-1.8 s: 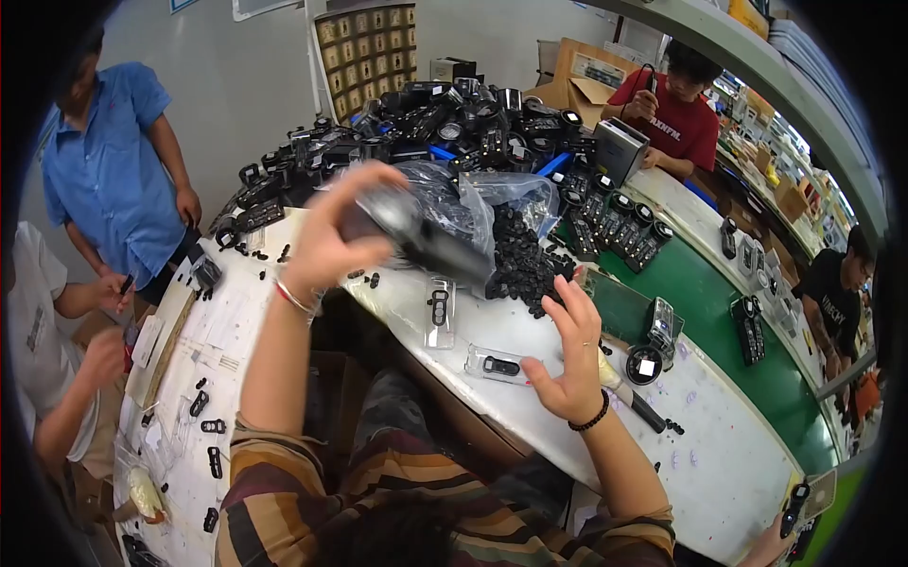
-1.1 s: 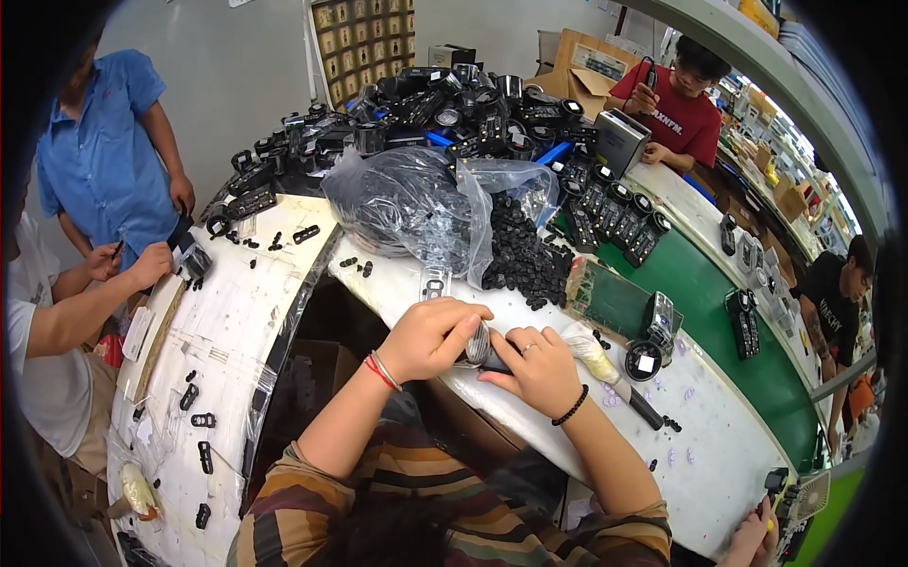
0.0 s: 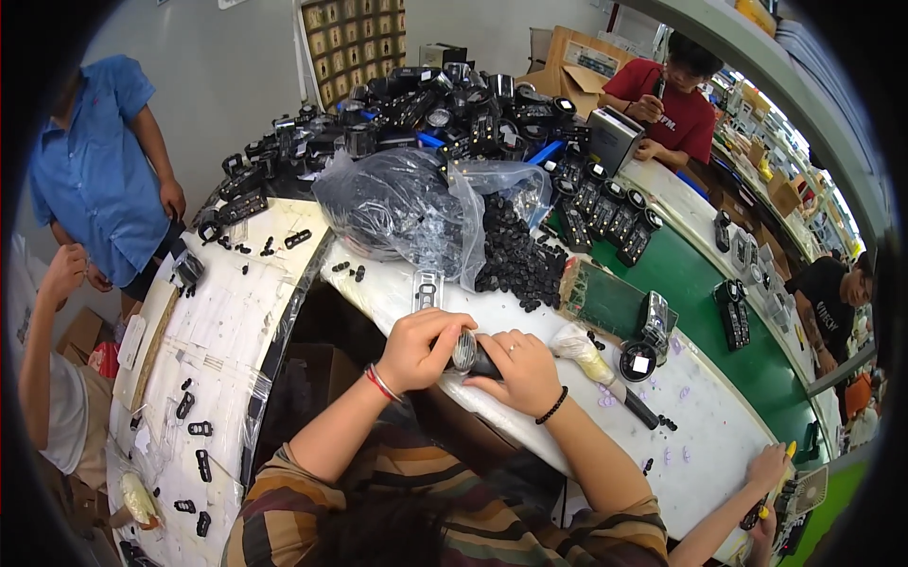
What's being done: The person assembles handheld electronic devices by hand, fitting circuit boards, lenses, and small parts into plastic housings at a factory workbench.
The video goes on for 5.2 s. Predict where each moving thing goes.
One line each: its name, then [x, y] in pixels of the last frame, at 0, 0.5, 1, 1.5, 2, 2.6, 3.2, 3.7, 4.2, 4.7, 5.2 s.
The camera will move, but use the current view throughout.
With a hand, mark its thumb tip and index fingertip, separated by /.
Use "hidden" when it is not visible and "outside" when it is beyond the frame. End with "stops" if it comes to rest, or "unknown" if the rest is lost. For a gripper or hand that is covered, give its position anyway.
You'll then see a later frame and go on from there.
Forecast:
black handheld device with round head: [470, 353] [517, 327] [530, 328] [523, 339] [358, 336] [158, 423] [125, 553] [116, 554] [139, 561] [141, 560] [158, 561]
left hand: [458, 330]/[468, 321] [524, 388]/[500, 314] [528, 388]/[511, 329] [527, 401]/[509, 339] [371, 383]/[355, 337] [180, 455]/[152, 431] [131, 558]/[117, 558] unknown
right hand: [470, 384]/[482, 337] [543, 320]/[509, 318] [530, 342]/[516, 327] [521, 351]/[513, 338] [542, 342]/[509, 343] [540, 339]/[508, 359] [533, 345]/[507, 365] [540, 339]/[514, 360] [540, 336]/[514, 359] [530, 344]/[510, 367] [529, 343]/[509, 365]

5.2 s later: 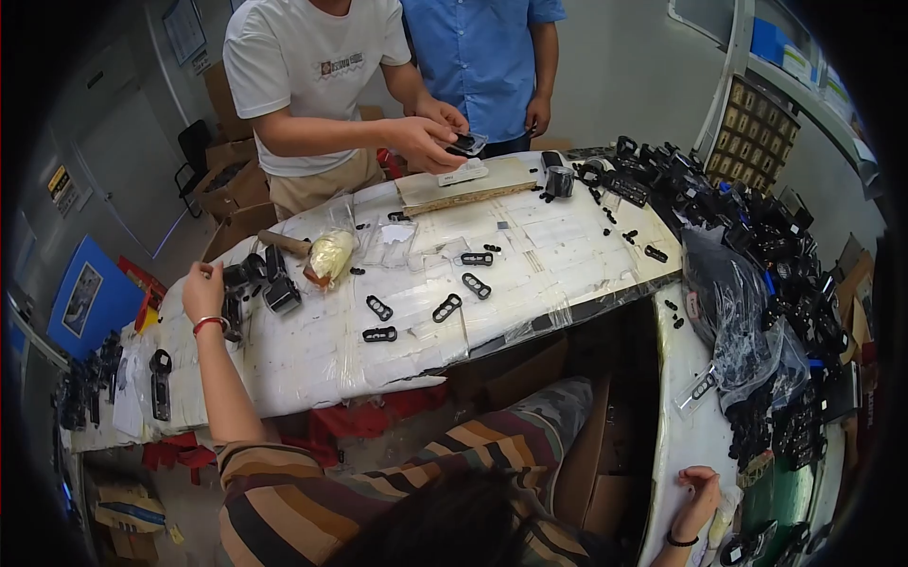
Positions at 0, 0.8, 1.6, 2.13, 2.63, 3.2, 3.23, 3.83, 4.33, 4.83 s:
black handheld device with round head: [211, 281] [206, 231] [226, 283] [226, 295] [210, 280] [238, 279] [243, 277] [254, 274] hidden hidden
left hand: [218, 261]/[210, 272] [218, 233]/[208, 236] [240, 271]/[225, 283] [240, 320]/[222, 315] [209, 258]/[189, 256] [247, 258]/[225, 250] [256, 256]/[235, 248] [273, 292]/[270, 275] [445, 323]/[453, 303] [538, 430]/[539, 426]
right hand: [715, 473]/[688, 475] [718, 472]/[689, 474] [713, 474]/[687, 478] [714, 474]/[687, 477] [713, 472]/[688, 476] [708, 474]/[685, 478] [706, 474]/[684, 478] [695, 476]/[674, 479] [709, 460]/[729, 432] [717, 451]/[728, 435]

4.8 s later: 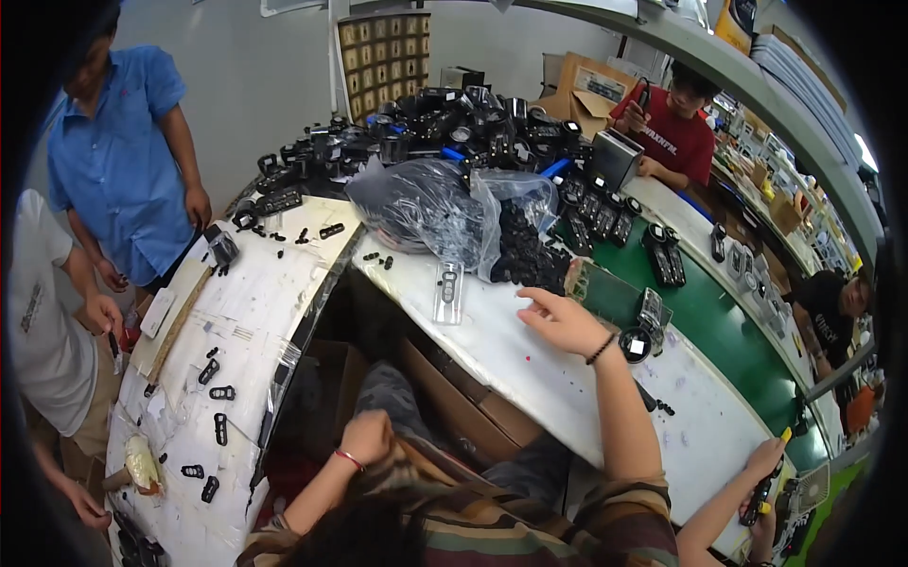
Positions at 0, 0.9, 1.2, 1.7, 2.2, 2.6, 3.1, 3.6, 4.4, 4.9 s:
black handheld device with round head: [221, 247] [221, 247] [221, 247] [221, 247] [221, 247] [221, 247] [221, 247] [221, 247] [215, 217] [481, 293]
clear cover plate with black button frame: [448, 292] [489, 338] [494, 341] [492, 338] [486, 339] [486, 336] [486, 339] [487, 334] [487, 326] [487, 326]
small black button piece: hidden hidden hidden [547, 279] [492, 342] [487, 343] [492, 343] [493, 338] [496, 336] hidden
left hand: [389, 435]/[386, 432] [471, 363]/[471, 325] [472, 360]/[483, 341] [473, 360]/[483, 340] [476, 362]/[484, 339] [474, 360]/[480, 336] [468, 356]/[473, 327] [285, 215]/[273, 208] [203, 198]/[214, 198] [446, 307]/[481, 264]
right hand: [518, 315]/[519, 293] [505, 352]/[513, 342] [540, 286]/[551, 289] [547, 291]/[549, 286] [502, 345]/[502, 340] [507, 356]/[504, 347] [508, 360]/[510, 345] [512, 358]/[512, 343] [516, 343]/[522, 311] [502, 343]/[511, 291]

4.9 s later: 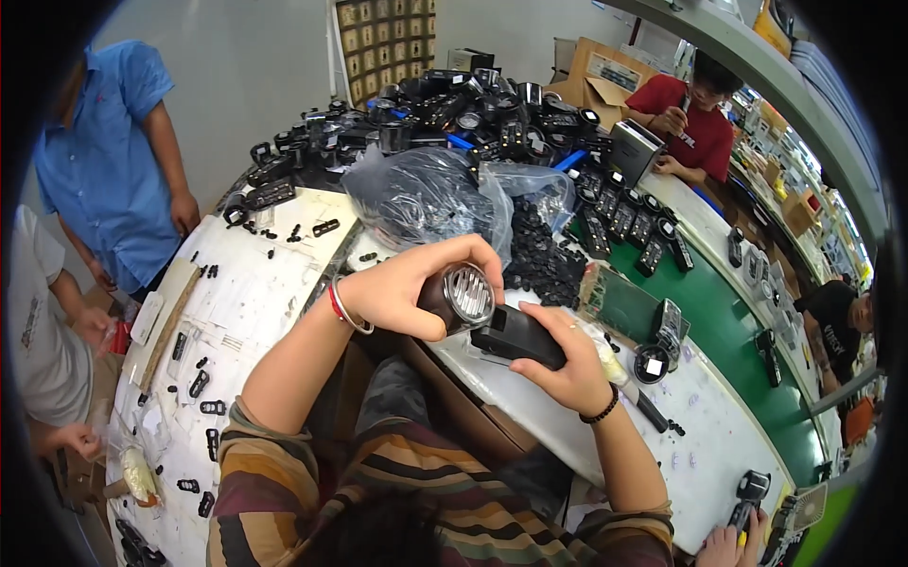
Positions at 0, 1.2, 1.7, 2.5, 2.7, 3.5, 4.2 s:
black handheld device with round head: [491, 320] [482, 335] [478, 337] [517, 321] [517, 324] [291, 384] [115, 528]
left hand: [449, 332]/[491, 279] [472, 306]/[480, 313] [437, 295]/[464, 303] [519, 365]/[508, 310] [519, 366]/[508, 311] [305, 434]/[272, 386] [109, 528]/[108, 541]
right hand: [512, 365]/[525, 305] [494, 366]/[501, 319] [496, 371]/[508, 322] [528, 332]/[504, 329] [528, 334]/[505, 330] [513, 362]/[499, 369] [525, 352]/[514, 364]

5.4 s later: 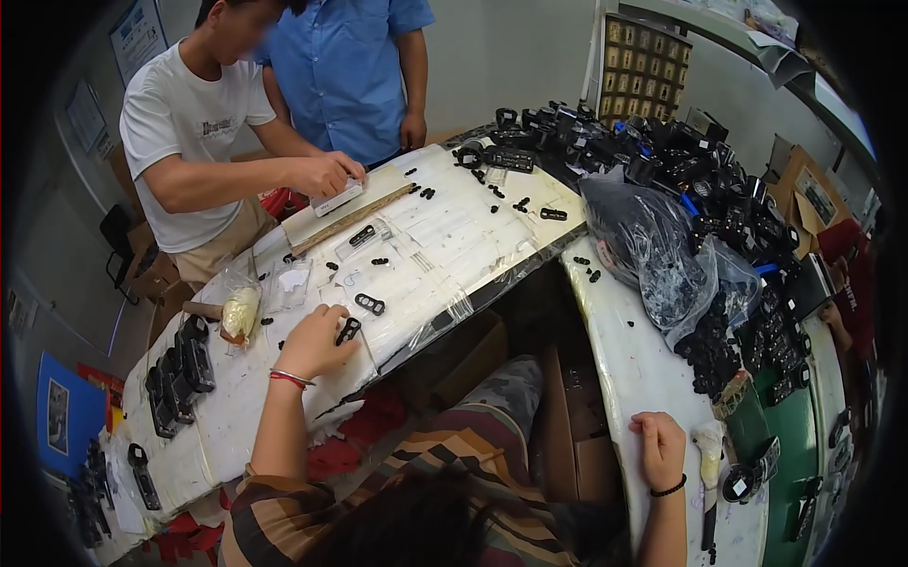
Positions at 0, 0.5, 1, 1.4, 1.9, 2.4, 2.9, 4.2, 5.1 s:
black handheld device with round head: hidden hidden hidden hidden hidden hidden hidden [741, 223] [724, 403]
clear cover plate with black button frame: [362, 237] [362, 237] [363, 236] [372, 212] [671, 397] [653, 414] [651, 413] stops
small black button piece: hidden hidden hidden hidden hidden [693, 378] [665, 414] [646, 415] hidden
left hand: [349, 342]/[343, 314] [295, 387]/[289, 344] [356, 264]/[353, 240] [380, 225]/[384, 196] [653, 403]/[669, 373] [631, 423]/[650, 403] [633, 422]/[654, 400] [744, 242]/[733, 221] [666, 446]/[700, 389]
right hand: [647, 418]/[637, 421] [648, 418]/[639, 421] [644, 418]/[637, 422] [636, 418]/[634, 418] [706, 403]/[707, 399] [689, 383]/[697, 379] [667, 414]/[669, 406] [641, 436]/[655, 421] [699, 423]/[702, 399]

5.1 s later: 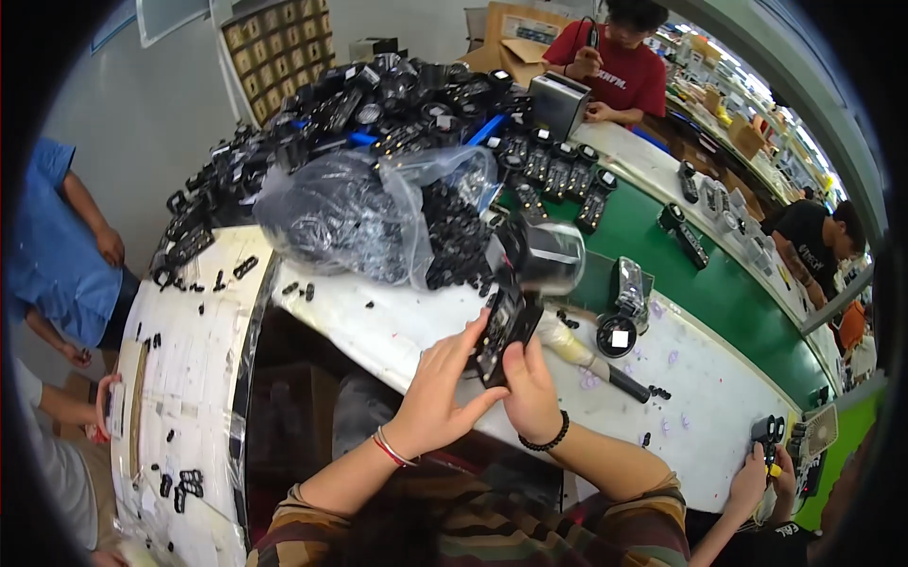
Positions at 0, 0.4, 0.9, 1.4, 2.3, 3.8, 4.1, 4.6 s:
black handheld device with round head: [519, 301] [437, 348] [440, 361] [437, 363] [451, 321] outside hidden outside
left hand: [495, 388]/[477, 315] [358, 304]/[412, 302] [401, 329]/[428, 330] [422, 337]/[433, 327] [391, 319]/[428, 291] outside unknown
right hand: [507, 342]/[495, 313] [464, 379]/[462, 323] [463, 388]/[454, 341] [459, 389]/[451, 341] [486, 333]/[470, 319] [506, 324]/[485, 346] [499, 326]/[482, 347] [494, 335]/[481, 352]

